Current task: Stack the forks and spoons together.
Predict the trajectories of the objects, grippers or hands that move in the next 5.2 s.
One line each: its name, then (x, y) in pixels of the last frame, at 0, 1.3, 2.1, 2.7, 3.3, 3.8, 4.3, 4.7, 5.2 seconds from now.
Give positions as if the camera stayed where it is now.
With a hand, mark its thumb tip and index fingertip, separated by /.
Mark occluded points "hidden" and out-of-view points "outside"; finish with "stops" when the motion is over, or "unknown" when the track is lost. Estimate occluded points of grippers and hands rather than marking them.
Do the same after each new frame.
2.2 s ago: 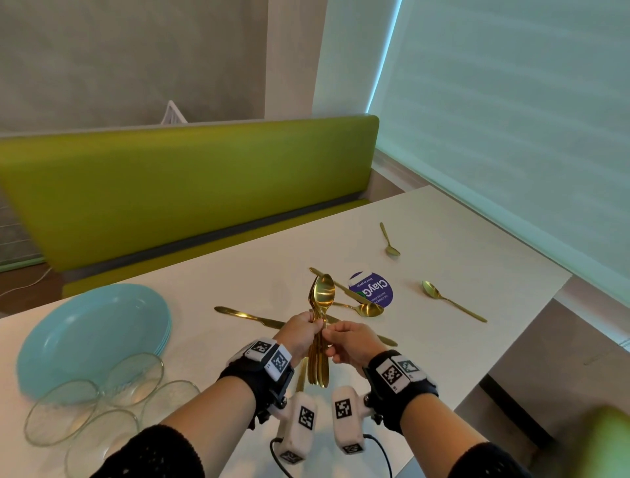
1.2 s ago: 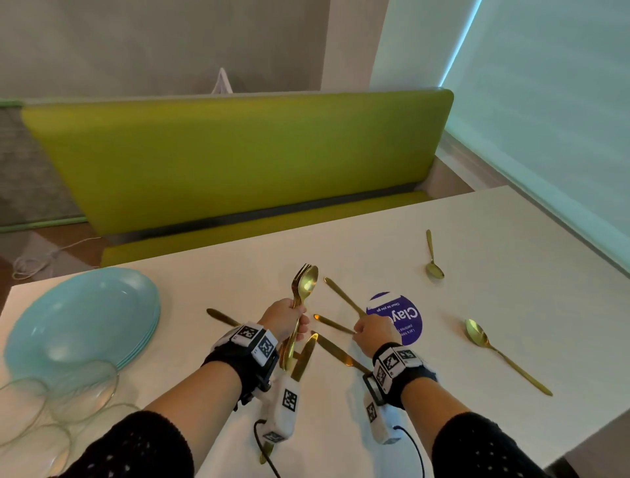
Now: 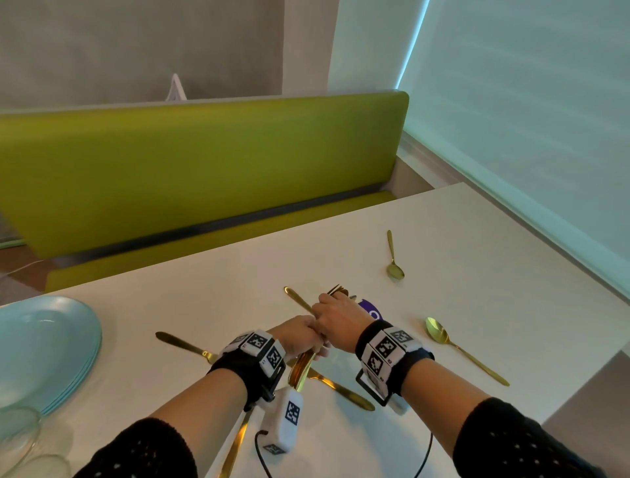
bunch of gold forks and spoons: (313, 343) (352, 316) (352, 296) (330, 293) (306, 284) (307, 284) (284, 288) (255, 378) outside
gold spoon: (464, 352) (459, 347) (362, 291) hidden hidden hidden hidden hidden hidden
gold spoon: (392, 256) (392, 256) (392, 256) (392, 256) (389, 249) (375, 256) (337, 302) (280, 393) hidden
left hand: (314, 346)/(329, 340) (357, 313)/(364, 314) (357, 293)/(361, 293) (335, 299)/(340, 289) (310, 290)/(316, 282) (311, 287)/(315, 280) (291, 286)/(294, 281) (273, 373)/(279, 365) outside
right hand: (315, 327)/(313, 321) (473, 348)/(463, 349) (359, 287)/(360, 291) (362, 265)/(365, 270) (389, 258)/(394, 263) (385, 260)/(383, 261) (345, 289)/(341, 286) (290, 384)/(286, 377) outside

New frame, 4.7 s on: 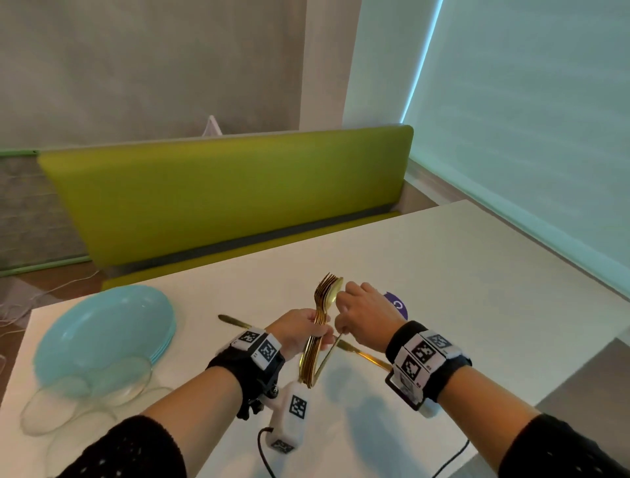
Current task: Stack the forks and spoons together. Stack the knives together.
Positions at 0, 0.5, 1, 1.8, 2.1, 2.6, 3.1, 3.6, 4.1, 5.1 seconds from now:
bunch of gold forks and spoons: (317, 329) outside outside outside outside outside outside outside outside outside
gold knife: (303, 368) (303, 368) (303, 368) (303, 368) (303, 368) (303, 368) (303, 368) (306, 360) (308, 370) (294, 312)
gold knife: (366, 356) (366, 356) (366, 356) (366, 356) (366, 356) (366, 356) (366, 356) (357, 350) (355, 350) (356, 345)
left hand: (329, 329)/(332, 323) outside outside outside outside outside (242, 425)/(244, 417) (298, 382)/(289, 374) (299, 388)/(292, 388) (297, 315)/(302, 320)
right hand: (343, 336)/(339, 330) outside outside outside outside outside (310, 460)/(318, 447) (373, 351)/(376, 350) (367, 348)/(367, 343) (366, 346)/(368, 348)

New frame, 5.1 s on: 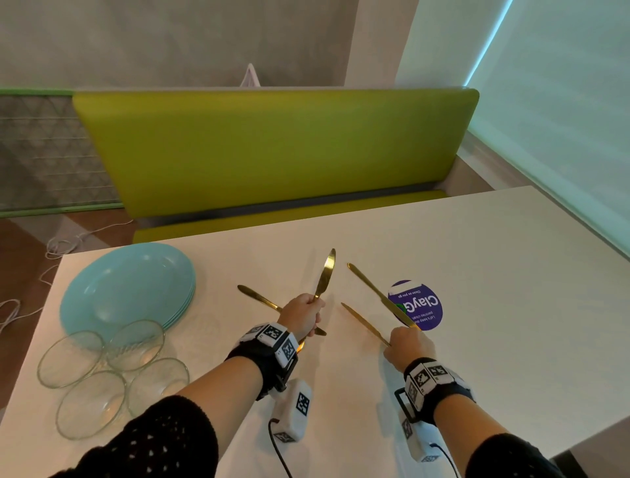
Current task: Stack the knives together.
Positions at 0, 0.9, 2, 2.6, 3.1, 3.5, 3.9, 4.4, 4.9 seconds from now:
gold knife: (317, 296) (324, 294) (297, 274) (298, 280) (269, 305) (216, 291) (188, 297) (186, 310) (227, 383)
gold knife: (379, 336) (325, 292) (300, 272) (301, 278) hidden hidden hidden hidden hidden
gold knife: (382, 297) (382, 297) (368, 296) (317, 292) (273, 300) hidden hidden hidden hidden
gold knife: (278, 309) (278, 309) (278, 309) (278, 309) (278, 309) (270, 304) (270, 310) (271, 334) (265, 404)
left hand: (320, 301)/(325, 307) (323, 293)/(330, 300) (298, 274)/(305, 279) (298, 287)/(301, 294) (269, 314)/(279, 310) (221, 291)/(229, 295) (193, 297)/(201, 299) (190, 311)/(199, 313) (225, 403)/(237, 393)
right hand: (391, 343)/(393, 344) (327, 306)/(325, 307) (364, 302)/(374, 304) (317, 300)/(312, 299) (283, 318)/(278, 313) (271, 297)/(273, 292) (277, 302)/(279, 303) (271, 335)/(278, 332) (247, 398)/(253, 399)

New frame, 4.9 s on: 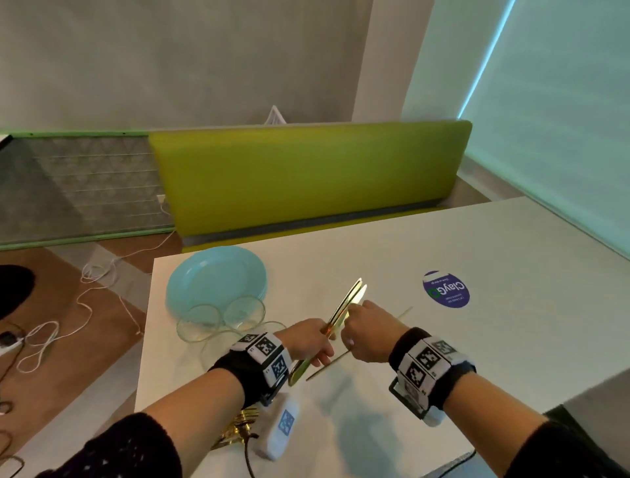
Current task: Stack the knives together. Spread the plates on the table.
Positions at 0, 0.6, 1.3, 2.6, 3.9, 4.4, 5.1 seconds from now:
gold knife: (329, 330) (378, 450) outside outside hidden hidden outside
gold knife: (356, 346) (366, 411) hidden hidden hidden hidden hidden
light blue plate: (217, 284) (217, 284) (217, 284) (217, 284) (221, 288) (224, 233) (355, 294)
left hand: (329, 345)/(335, 339) (361, 441)/(374, 441) outside/(246, 448) (194, 473)/(195, 458) (183, 293)/(174, 282) (184, 235)/(177, 226) (309, 258)/(309, 272)
right hand: (349, 336)/(348, 342) (368, 417)/(363, 414) (320, 444)/(319, 433) (292, 429)/(295, 420) (256, 283)/(264, 271) (266, 236)/(272, 218) (427, 310)/(416, 320)

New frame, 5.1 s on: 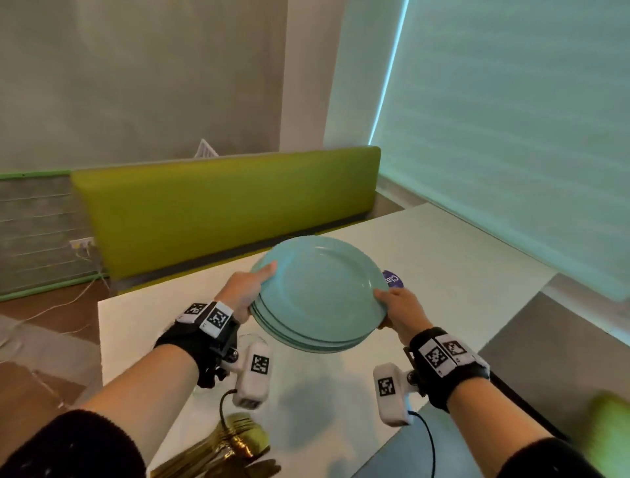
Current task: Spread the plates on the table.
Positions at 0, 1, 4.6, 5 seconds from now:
light blue plate: (319, 289) (376, 355) (352, 371) (352, 371)
light blue plate: hidden (274, 275) (455, 309) (455, 309)
light blue plate: hidden hidden (384, 266) (359, 258)
left hand: (276, 266)/(277, 279) (239, 260)/(233, 275) (343, 245)/(340, 263) (295, 244)/(294, 255)
right hand: (375, 292)/(368, 301) (416, 367)/(413, 378) (431, 262)/(425, 276) (394, 253)/(388, 259)

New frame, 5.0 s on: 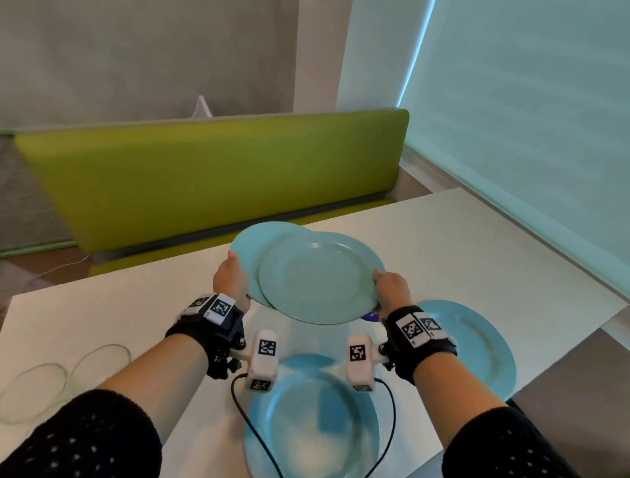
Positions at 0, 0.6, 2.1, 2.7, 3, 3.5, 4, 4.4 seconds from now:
light blue plate: (321, 277) (280, 283) (251, 274) stops
light blue plate: (271, 251) (171, 238) (258, 237) (374, 250) (379, 249) (375, 242) stops
left hand: (232, 251)/(239, 262) (104, 233)/(121, 241) (204, 224)/(216, 235) (286, 240)/(289, 244) (295, 243)/(299, 247) (296, 245)/(298, 250) (295, 248)/(298, 253) (294, 255)/(297, 259)
right hand: (373, 274)/(365, 279) (316, 290)/(315, 296) (302, 250)/(294, 250) (397, 268)/(396, 270) (401, 269)/(400, 271) (391, 257)/(392, 265) (381, 253)/(386, 263) (377, 268)/(381, 274)

